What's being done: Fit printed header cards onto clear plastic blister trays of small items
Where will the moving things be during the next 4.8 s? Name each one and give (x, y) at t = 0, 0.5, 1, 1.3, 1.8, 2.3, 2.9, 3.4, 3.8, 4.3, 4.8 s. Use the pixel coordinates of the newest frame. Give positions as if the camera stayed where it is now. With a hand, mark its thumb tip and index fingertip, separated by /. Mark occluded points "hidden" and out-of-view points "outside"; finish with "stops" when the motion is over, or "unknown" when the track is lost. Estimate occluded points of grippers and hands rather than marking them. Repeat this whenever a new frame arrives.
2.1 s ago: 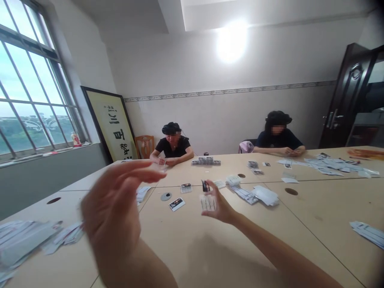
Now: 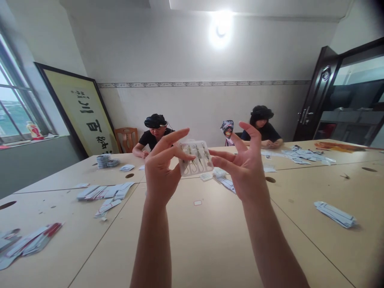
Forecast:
clear plastic case of fishing hooks: (195, 158) (203, 164) (213, 152) (208, 154) (202, 154) (197, 156) (209, 152) (206, 158) (199, 155) (206, 159) (206, 159)
black printed header card: (227, 128) (220, 132) (233, 134) (233, 138) (224, 143) (212, 140) (216, 146) (216, 137) (247, 127) (249, 143) (238, 155)
left hand: (194, 157)/(194, 162) (196, 159)/(211, 174) (210, 158)/(216, 152) (203, 158)/(211, 151) (197, 153)/(203, 149) (179, 146)/(183, 140) (209, 157)/(211, 149) (216, 159)/(199, 137) (209, 153)/(200, 147) (213, 158)/(210, 156) (216, 155)/(204, 144)
right hand: (213, 158)/(239, 123) (209, 157)/(232, 125) (222, 143)/(252, 127) (215, 148)/(248, 132) (208, 148)/(235, 140) (209, 148)/(227, 139) (212, 146)/(230, 144) (221, 148)/(236, 139) (266, 145)/(259, 135) (249, 141)/(258, 137) (234, 150)/(244, 148)

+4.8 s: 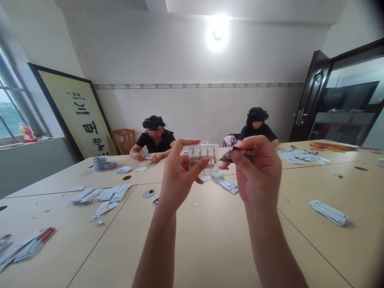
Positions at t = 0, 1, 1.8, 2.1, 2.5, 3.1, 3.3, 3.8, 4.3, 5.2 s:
clear plastic case of fishing hooks: (203, 159) (211, 165) (214, 169) stops
black printed header card: (234, 155) (225, 158) (229, 162) stops
left hand: (213, 156)/(201, 145) (203, 151)/(208, 151) (213, 156)/(213, 157) (211, 154)/(212, 157) (210, 153)/(212, 157) (215, 157)/(212, 158) (214, 155)/(210, 158) (210, 152)/(212, 156) (216, 159)/(213, 156) (209, 153)/(212, 156)
right hand: (230, 151)/(240, 148) (216, 154)/(221, 155) (219, 156)/(224, 158) stops

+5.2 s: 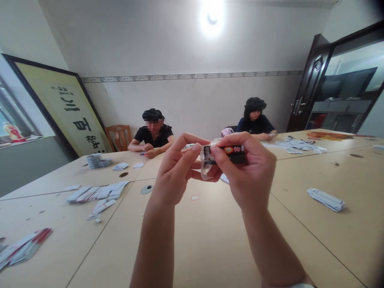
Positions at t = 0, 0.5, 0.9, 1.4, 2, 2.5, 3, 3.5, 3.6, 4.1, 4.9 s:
clear plastic case of fishing hooks: (208, 164) (209, 163) (210, 161) (209, 155) (201, 156) (200, 157) (202, 158) (207, 160) (208, 160) (209, 160) (206, 159)
black printed header card: (225, 154) (227, 154) (226, 152) (221, 149) (207, 146) (202, 145) (204, 147) (209, 148) (210, 148) (210, 149) (203, 147)
left hand: (204, 145)/(208, 148) (211, 146)/(207, 149) (211, 144)/(208, 149) (211, 149)/(205, 150) (200, 144)/(193, 143) (195, 141)/(188, 142) (203, 147)/(193, 146) (208, 151)/(198, 150) (209, 150)/(199, 151) (204, 144)/(197, 147) (199, 146)/(189, 141)
right hand: (213, 149)/(218, 151) (214, 148)/(219, 150) (213, 147)/(219, 150) (207, 144)/(215, 146) (208, 143)/(218, 143) (213, 139)/(217, 149) (214, 139)/(221, 152) (218, 140)/(224, 153) (218, 141)/(224, 153) (219, 141)/(230, 156) (216, 149)/(226, 141)

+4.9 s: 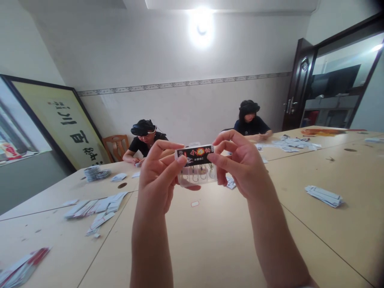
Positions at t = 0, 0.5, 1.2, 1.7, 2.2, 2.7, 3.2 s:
clear plastic case of fishing hooks: (197, 167) (186, 166) (153, 185) (168, 185) stops
black printed header card: (195, 155) (186, 155) (155, 181) (168, 183) stops
black printed header card on white backing: (161, 205) (161, 205) (161, 205) (161, 205) (161, 205) (158, 207) (160, 214)
left hand: (190, 155)/(182, 151) (178, 163)/(175, 149) (150, 173)/(150, 175) (163, 178)/(161, 179) unknown
right hand: (207, 157)/(216, 148) (199, 161)/(199, 150) (190, 170)/(193, 170) (196, 185)/(199, 182) (186, 190)/(188, 185) (165, 219)/(159, 207) (168, 217)/(161, 213)

